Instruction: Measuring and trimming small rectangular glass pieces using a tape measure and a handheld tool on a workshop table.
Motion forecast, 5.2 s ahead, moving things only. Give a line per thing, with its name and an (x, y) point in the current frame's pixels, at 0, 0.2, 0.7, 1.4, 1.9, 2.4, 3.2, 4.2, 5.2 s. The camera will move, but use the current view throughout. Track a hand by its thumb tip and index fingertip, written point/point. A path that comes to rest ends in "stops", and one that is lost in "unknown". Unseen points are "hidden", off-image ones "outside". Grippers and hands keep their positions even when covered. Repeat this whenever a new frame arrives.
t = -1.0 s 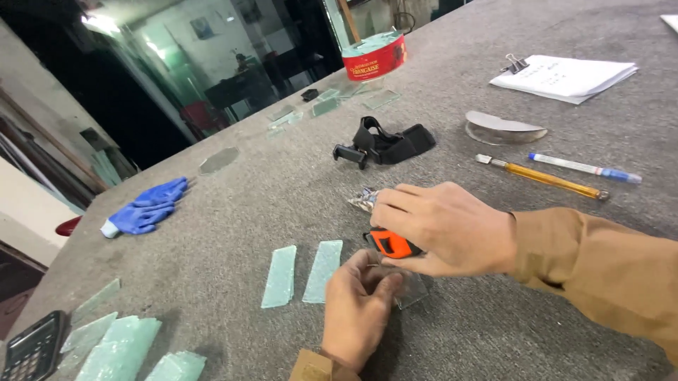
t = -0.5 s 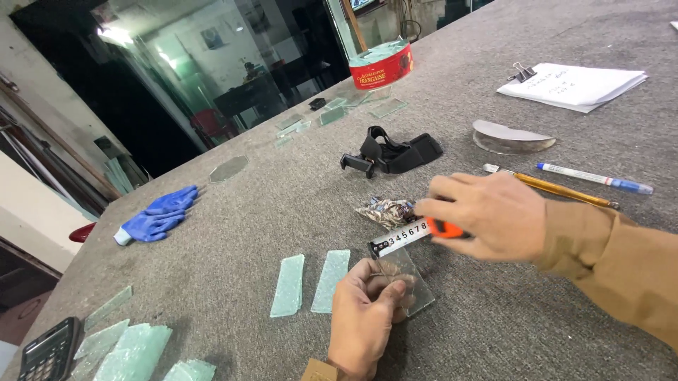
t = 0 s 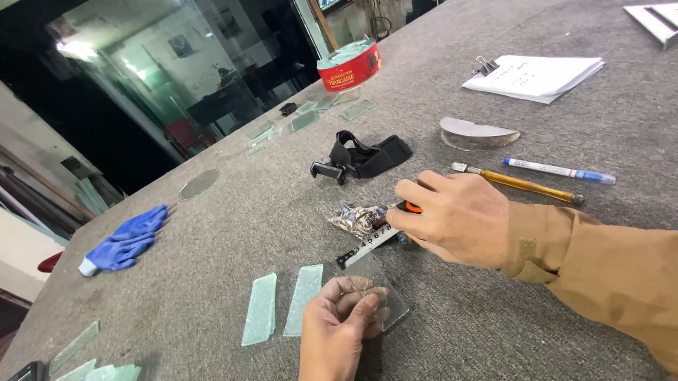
orange and black tape measure: (413, 212) (415, 210) (419, 246) (414, 249) (420, 249) (421, 224) (434, 169) (468, 274) (468, 274)
clear rectangular glass piece: (377, 295) (378, 293) (345, 275) (347, 278) (351, 283) (297, 286) (295, 273) outside hidden
crumpled patterned cloth: (363, 220) (363, 220) (363, 220) (363, 220) (363, 220) (363, 220) (363, 220) (363, 220) (374, 267)
left hand: (374, 293)/(370, 289) (375, 294)/(371, 290) (341, 281)/(351, 280) (337, 284)/(350, 282) (340, 284)/(352, 282) (284, 294)/(283, 270) (325, 290)/(301, 284) outside (386, 299)/(390, 256)
right hand: (403, 223)/(402, 217) (404, 224)/(404, 219) (416, 262)/(412, 249) (417, 261)/(417, 253) (421, 267)/(419, 256) (410, 234)/(399, 218) (415, 180)/(412, 160) (401, 229)/(403, 227) (380, 279)/(358, 232)

